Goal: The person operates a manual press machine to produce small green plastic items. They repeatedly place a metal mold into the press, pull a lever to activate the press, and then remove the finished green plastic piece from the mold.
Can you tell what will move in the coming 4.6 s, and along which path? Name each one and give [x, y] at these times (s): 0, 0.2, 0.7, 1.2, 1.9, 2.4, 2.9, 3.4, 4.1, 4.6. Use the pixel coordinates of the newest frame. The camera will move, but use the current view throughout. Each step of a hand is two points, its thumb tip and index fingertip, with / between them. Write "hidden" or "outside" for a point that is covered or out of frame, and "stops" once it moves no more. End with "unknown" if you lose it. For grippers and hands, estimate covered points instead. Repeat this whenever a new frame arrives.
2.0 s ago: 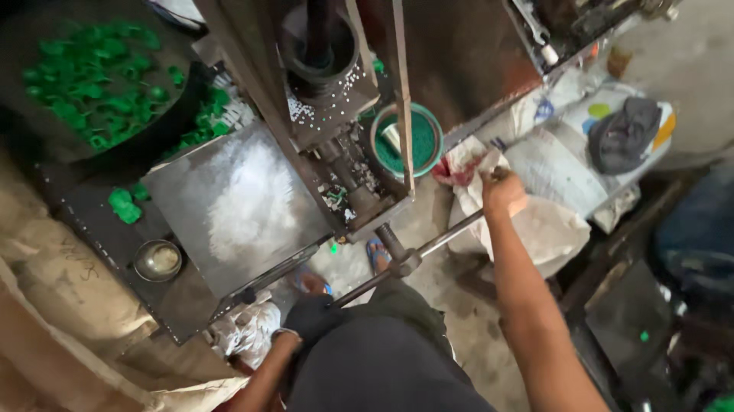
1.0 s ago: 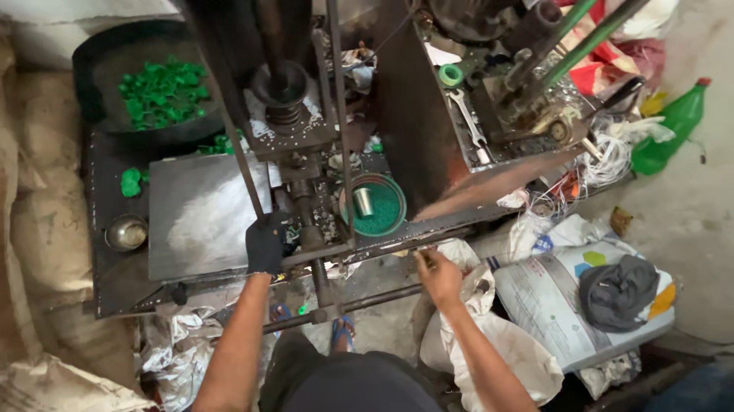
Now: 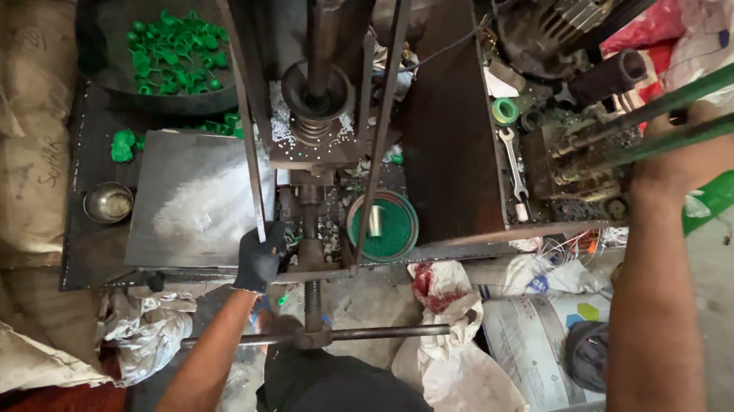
steel T-handle clamp screw: [313, 336] [313, 336] [313, 336] [313, 336] [313, 336] [313, 336] [313, 336] [313, 336] [319, 314] [324, 325]
dark press control lever: [679, 117] [674, 110] [674, 112] hidden hidden hidden [669, 108] [673, 155] outside hidden
left hand: [282, 226]/[288, 233] [281, 224]/[288, 230] [283, 225]/[289, 228] [282, 224]/[289, 227] [283, 226]/[288, 228] [283, 225]/[289, 226] [282, 226]/[288, 229] [283, 215]/[289, 221] [238, 323]/[232, 317] [243, 328]/[237, 324]
right hand: [660, 122]/[671, 119] [658, 116]/[672, 123] [670, 107]/[675, 99] [658, 116]/[659, 113] [682, 109]/[656, 114] [677, 115]/[653, 117] [674, 114]/[673, 110] [634, 137]/[661, 146] [682, 177]/[682, 194] [464, 302]/[457, 299]

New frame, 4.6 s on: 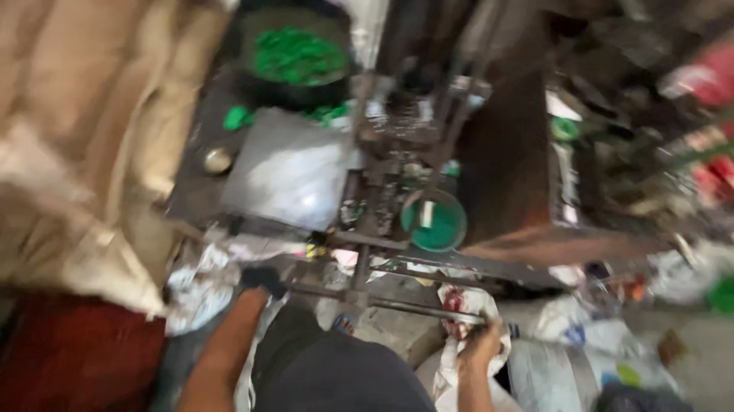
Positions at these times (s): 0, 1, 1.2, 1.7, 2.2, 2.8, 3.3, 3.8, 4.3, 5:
steel T-handle clamp screw: [356, 300] [379, 297] [348, 276] [374, 311] [378, 297] stops
metal mold half with pins: hidden hidden hidden hidden hidden hidden [375, 126] [291, 137] [284, 125] [291, 105]
metal mold half with cavity: hidden hidden hidden hidden hidden hidden [377, 125] [309, 144] [303, 132] [307, 130]
left hand: [282, 281]/[277, 276] [300, 275]/[297, 269] [320, 287]/[319, 283] [232, 253]/[231, 254] [311, 200]/[318, 210] [399, 160]/[399, 151] [366, 155]/[365, 128] [293, 171]/[283, 149] [269, 133]/[269, 132] [305, 133]/[305, 118]
right hand: [501, 313]/[493, 309] [497, 283]/[480, 303] [371, 270]/[363, 286] [259, 266]/[269, 258] [364, 206]/[358, 213] [434, 167]/[429, 169] [419, 167]/[419, 167] [320, 184]/[322, 184] [284, 161]/[317, 121] [288, 156]/[325, 117]

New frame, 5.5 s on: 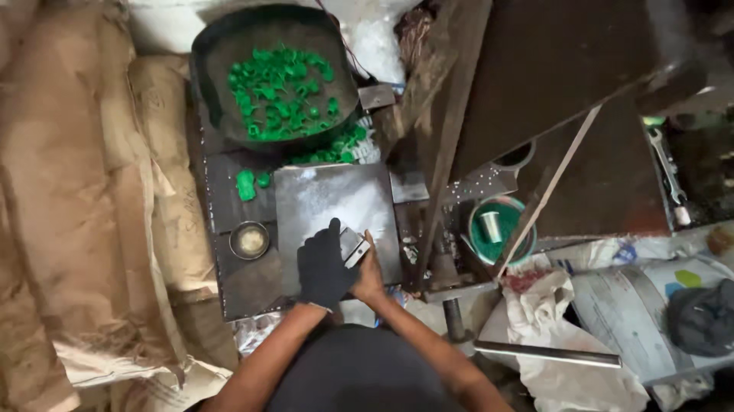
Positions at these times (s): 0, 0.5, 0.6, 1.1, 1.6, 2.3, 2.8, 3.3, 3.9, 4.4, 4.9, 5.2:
metal mold half with pins: [346, 244] [322, 222] [319, 225] [324, 232] [316, 239] stops
metal mold half with cavity: [358, 253] [342, 245] [336, 247] [340, 255] [369, 239] [371, 227] [371, 227] [371, 227] [371, 227] [371, 227] [368, 231] [360, 237]
small green plastic piece: hidden hidden hidden [334, 245] [333, 256] [333, 256] [394, 294] [412, 286] [361, 273] [303, 110] hidden hidden
left hand: [356, 255]/[336, 209] [334, 225]/[319, 193] [333, 213]/[317, 200] [332, 203]/[316, 215] [328, 210]/[311, 217] [324, 209]/[309, 218] [322, 208]/[305, 214] [310, 215]/[301, 225] [313, 217]/[303, 226] [308, 216]/[299, 221] [316, 221]/[303, 211] [309, 215]/[302, 205]
right hand: [332, 269]/[369, 222] [330, 269]/[358, 218] [327, 271]/[357, 220] [333, 279]/[361, 232] [364, 264]/[388, 225] [329, 265]/[340, 254] [403, 298]/[389, 293] [428, 283]/[403, 285] [364, 285]/[366, 258] [328, 165]/[332, 146] [372, 254]/[374, 201] [356, 263]/[369, 212]

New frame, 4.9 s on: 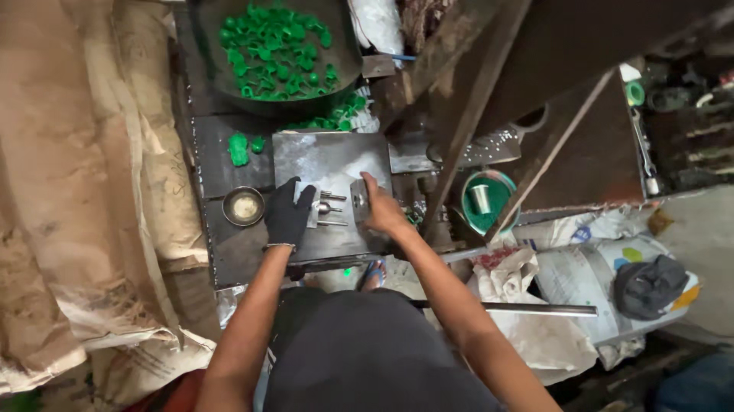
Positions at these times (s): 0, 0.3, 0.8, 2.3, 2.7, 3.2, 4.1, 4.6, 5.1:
steel T-handle clamp screw: [453, 304] [453, 304] [453, 304] [453, 304] [453, 304] [453, 304] [442, 303] [424, 302] [440, 308]
metal mold half with pins: [312, 207] [310, 205] [337, 201] [397, 165] [405, 160] [410, 160] [421, 160] stops
metal mold half with cavity: [360, 201] [353, 207] [350, 212] [410, 157] [406, 147] hidden hidden hidden hidden
left hand: [311, 188]/[297, 179] [303, 182]/[295, 173] [331, 176]/[336, 168] [407, 184]/[378, 147] [401, 181]/[387, 145] [426, 175]/[415, 155] [341, 269]/[341, 264] [375, 314]/[363, 305] [371, 327]/[354, 322]
right hand: [364, 224]/[367, 172] [349, 234]/[362, 182] [342, 241]/[367, 187] [456, 224]/[458, 220] [453, 225]/[455, 221] [453, 227]/[454, 225] [465, 277]/[457, 274] [423, 284]/[410, 282] [595, 283]/[574, 285]

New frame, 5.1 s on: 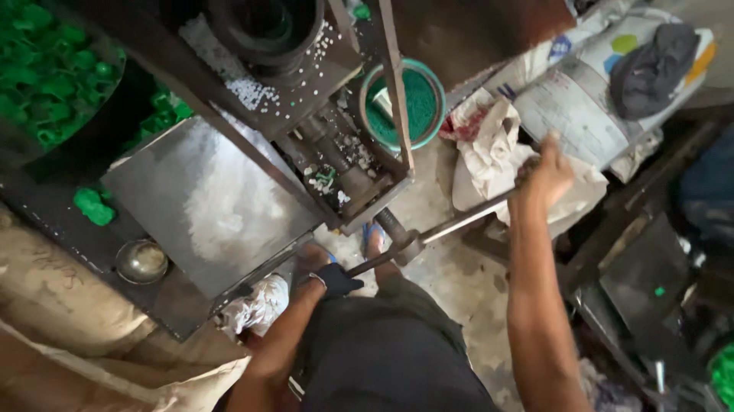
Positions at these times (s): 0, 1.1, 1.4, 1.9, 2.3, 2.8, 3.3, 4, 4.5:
steel T-handle clamp screw: [406, 246] [428, 234] stops
left hand: [362, 285]/[347, 286] [335, 161]/[339, 153] [327, 159]/[333, 152] [327, 164]/[338, 164] stops
right hand: [557, 140]/[537, 151] [591, 43]/[604, 34] outside outside outside outside outside outside outside

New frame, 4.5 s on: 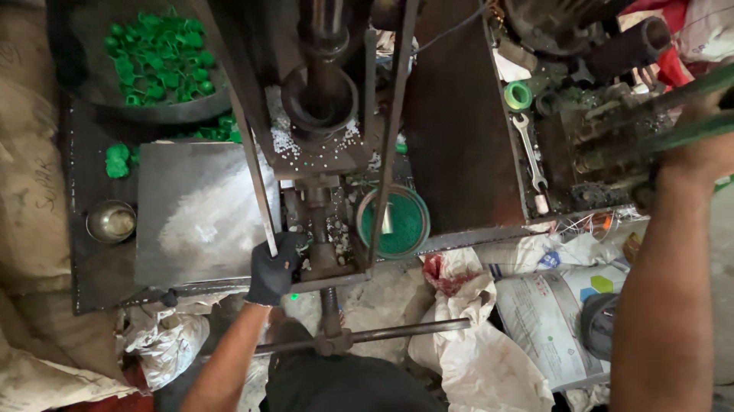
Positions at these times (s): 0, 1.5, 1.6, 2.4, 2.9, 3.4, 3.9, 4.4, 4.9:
steel T-handle clamp screw: [334, 340] [331, 315] [330, 320] [346, 327] stops
metal mold half with pins: [288, 183] [288, 183] [288, 183] [288, 183] [288, 183] [279, 174] [271, 164] [278, 164] [188, 222]
metal mold half with cavity: hidden hidden hidden hidden hidden hidden hidden [278, 150] [208, 209]
dark press control lever: [726, 101] [719, 190] [697, 161] hidden hidden hidden hidden hidden hidden
left hand: [291, 239]/[302, 243] [266, 339]/[250, 336] [264, 337]/[245, 325] [279, 325]/[274, 315] [265, 299]/[274, 296] [233, 256]/[235, 249] [307, 189]/[302, 183] [279, 190]/[267, 158] [204, 249]/[180, 224]
right hand: [718, 90]/[705, 86] [685, 212]/[712, 204] [592, 256]/[612, 245] [457, 331]/[442, 343] [197, 349]/[210, 333] [261, 271]/[269, 281] [353, 172]/[350, 176] [340, 179]/[338, 178] [237, 260]/[239, 255]

